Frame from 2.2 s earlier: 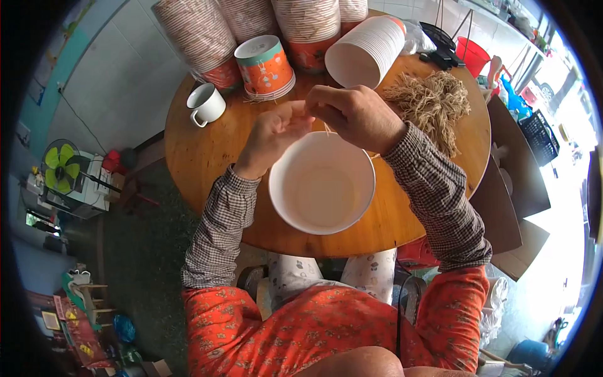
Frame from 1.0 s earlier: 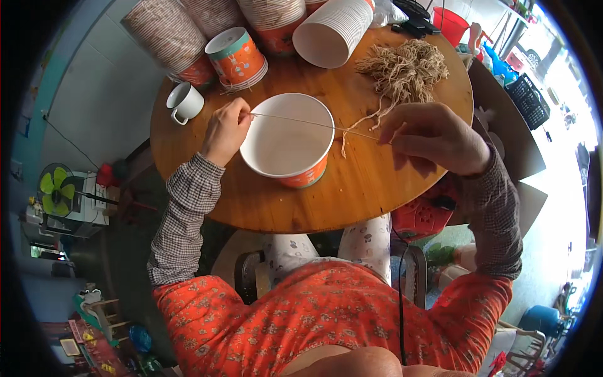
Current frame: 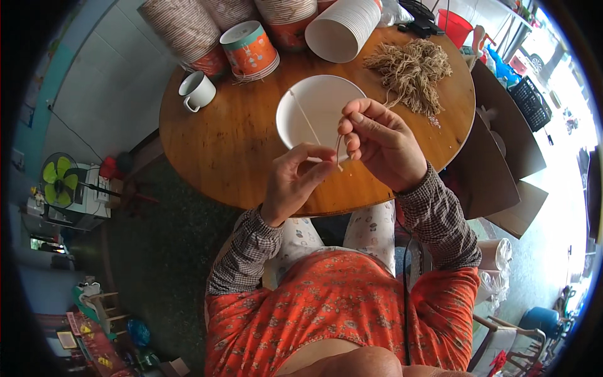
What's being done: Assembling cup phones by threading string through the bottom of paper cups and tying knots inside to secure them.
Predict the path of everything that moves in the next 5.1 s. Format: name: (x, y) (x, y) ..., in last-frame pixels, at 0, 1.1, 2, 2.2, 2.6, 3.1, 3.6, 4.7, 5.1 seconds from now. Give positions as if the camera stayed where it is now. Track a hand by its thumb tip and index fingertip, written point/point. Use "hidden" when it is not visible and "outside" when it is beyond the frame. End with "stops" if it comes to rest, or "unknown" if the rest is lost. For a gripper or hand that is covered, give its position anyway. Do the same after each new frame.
orange paper cup with teal base: (318, 118) (326, 118) (326, 118) (326, 118) (326, 118) (326, 118) (326, 118) (323, 140) (320, 136)
piece of tan twine: (318, 141) (342, 117) (360, 114) (360, 114) (365, 117) (365, 117) (368, 118) (342, 100) (340, 100)
left hand: (331, 164)/(333, 153) (352, 175)/(351, 167) (348, 179)/(358, 197) (352, 187)/(348, 199) (350, 181)/(347, 195) (353, 180)/(347, 189) (360, 175)/(357, 173) (329, 164)/(336, 140) (341, 164)/(345, 146)
right hand: (361, 113)/(349, 110) (387, 141)/(381, 136) (376, 167)/(371, 169) (392, 163)/(390, 156) (362, 190)/(359, 183) (365, 188)/(366, 184) (371, 178)/(371, 176) (352, 158)/(358, 152) (350, 159)/(356, 155)

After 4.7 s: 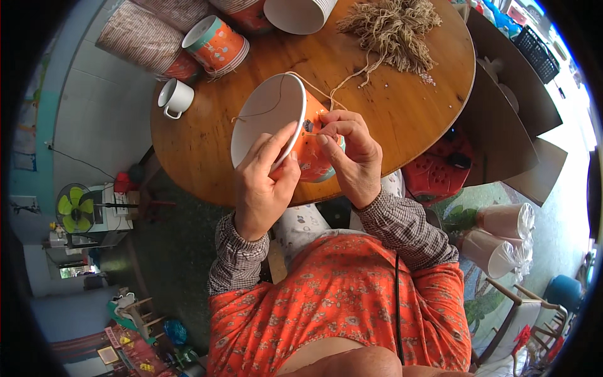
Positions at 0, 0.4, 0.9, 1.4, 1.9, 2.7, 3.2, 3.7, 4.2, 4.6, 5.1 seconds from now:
orange paper cup with teal base: (283, 127) (280, 123) (272, 129) (264, 143) (270, 141) (269, 130) (269, 128) (263, 129) (261, 121) (255, 118) (260, 119)
piece of tan twine: (297, 77) (298, 76) (292, 87) (305, 162) (293, 170) (272, 156) (269, 108) (262, 111) (259, 115) (265, 132) (269, 130)
left hand: (291, 154)/(293, 125) (306, 151)/(307, 129) (308, 142)/(306, 138) (277, 151)/(275, 142) (266, 164)/(265, 156) (261, 145)/(260, 135) (249, 141)/(255, 134) (237, 135)/(244, 132) (264, 141)/(272, 139) (252, 135)/(262, 135) (265, 137)/(269, 137)
right hand: (318, 141)/(324, 133) (322, 141)/(326, 135) (326, 146)/(327, 133) (332, 172)/(326, 160) (321, 158)/(308, 152) (267, 135)/(267, 126) (278, 159)/(262, 146) (286, 137)/(282, 134) (269, 130)/(257, 123) (288, 143)/(284, 120) (290, 130)/(287, 123)

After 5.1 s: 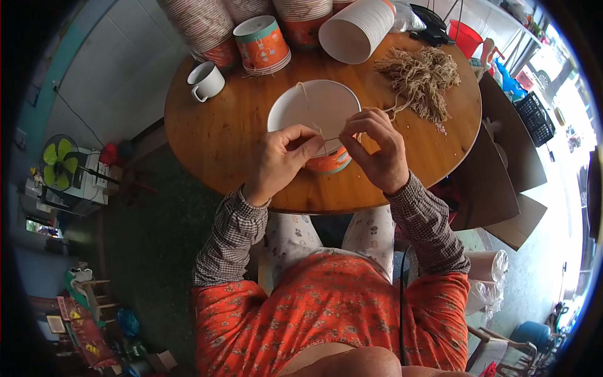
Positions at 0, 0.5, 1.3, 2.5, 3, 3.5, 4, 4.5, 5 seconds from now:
orange paper cup with teal base: (315, 123) (317, 129) (322, 132) (328, 124) (334, 140) (332, 139) (341, 142) (350, 147) (344, 131)
piece of tan twine: (320, 136) (331, 104) (339, 118) (325, 116) (341, 124) (345, 133) (361, 123) (359, 137) (372, 147)
left hand: (318, 140)/(318, 142) (317, 146)/(324, 141) (316, 139)/(315, 139) (312, 134)/(323, 131) (328, 142)/(332, 139) (328, 152)/(328, 149) (326, 154)/(326, 148) (319, 169)/(316, 166) (329, 172)/(332, 167)
right hand: (344, 141)/(347, 133) (324, 147)/(323, 139) (329, 149)/(329, 143) (335, 142)/(332, 135) (347, 137)/(347, 132) (352, 133)/(355, 129) (346, 160)/(346, 139) (406, 113)/(404, 93) (402, 132)/(402, 125)

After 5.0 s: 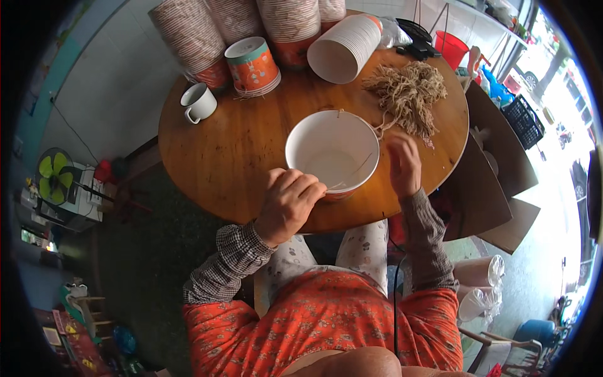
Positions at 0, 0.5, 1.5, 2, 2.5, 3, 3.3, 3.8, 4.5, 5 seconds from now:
orange paper cup with teal base: (333, 154) (302, 117) (250, 64) stops
piece of tan twine: (359, 168) (298, 82) hidden hidden hidden hidden hidden hidden hidden hidden
orange paper cup with teal base: (333, 61) (333, 61) (333, 61) (336, 63) (336, 64) (296, 110) stops
piece of tan twine: (381, 126) (381, 126) (381, 126) (381, 126) (381, 126) (381, 126) (373, 123) (364, 126) (370, 156) (408, 156)
left hand: (319, 194)/(322, 189) (291, 133)/(293, 126) (237, 51)/(221, 49) (321, 51)/(319, 43) (315, 45)/(321, 40) (255, 98)/(259, 85) (245, 135)/(241, 121) (323, 169)/(323, 171) (335, 160)/(329, 163) (343, 164)/(336, 167)
right hand: (388, 151)/(388, 144) (380, 177)/(379, 172) (379, 180)/(377, 177) (378, 181)/(377, 177) (378, 180)/(376, 176) (373, 174)/(371, 168) (344, 146)/(343, 142) (347, 161)/(350, 157) (374, 160)/(375, 150) (348, 171)/(350, 169)

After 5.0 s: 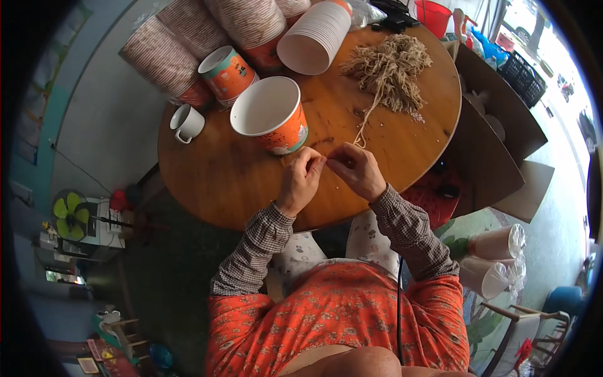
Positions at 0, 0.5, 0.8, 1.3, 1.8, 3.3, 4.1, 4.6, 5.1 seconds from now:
orange paper cup with teal base: (270, 114) (270, 114) (270, 114) (285, 125) (291, 137) (282, 154) (295, 151) (292, 149) (259, 152)
piece of tan twine: (359, 141) (363, 137) (363, 136) (333, 131) (359, 130) (334, 149) (345, 165) (339, 159) (319, 142)
left hand: (323, 156)/(319, 161) (325, 151)/(322, 149) (329, 150)/(326, 145) (293, 136)/(291, 119) (295, 165)/(293, 140) (312, 137)/(317, 143) (327, 140)/(333, 144) (323, 140)/(327, 145) (265, 135)/(271, 138)
right hand: (332, 163)/(334, 160) (333, 155)/(334, 152) (337, 154)/(338, 153) (334, 134)/(336, 134) (321, 147)/(325, 145) (342, 152)/(343, 133) (352, 149)/(354, 141) (349, 159)/(348, 148) (416, 96)/(420, 94)

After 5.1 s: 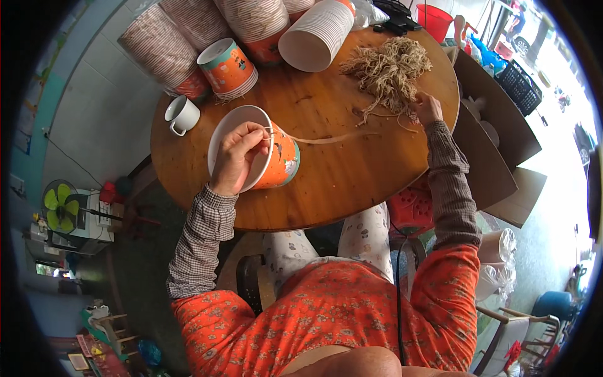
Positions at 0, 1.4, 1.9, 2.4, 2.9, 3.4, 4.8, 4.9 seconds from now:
orange paper cup with teal base: (254, 149) (273, 145) (275, 144) (275, 144) (275, 146) (280, 149) stops
piece of tan twine: (316, 140) (318, 141) (324, 156) (323, 154) (320, 157) (318, 139) (328, 152) (330, 157)
left hand: (261, 131)/(268, 135) (296, 127)/(300, 121) (320, 137)/(316, 126) (313, 131)/(310, 128) (315, 138)/(314, 133) (305, 132)/(315, 133) (320, 143)/(316, 143) (319, 149)/(314, 148)
right hand: (413, 99)/(416, 96) (333, 135)/(335, 127) (325, 131)/(326, 125) (324, 139)/(327, 133) (326, 142)/(329, 134) (322, 143)/(323, 134) (331, 149)/(333, 145) (336, 143)/(338, 136)

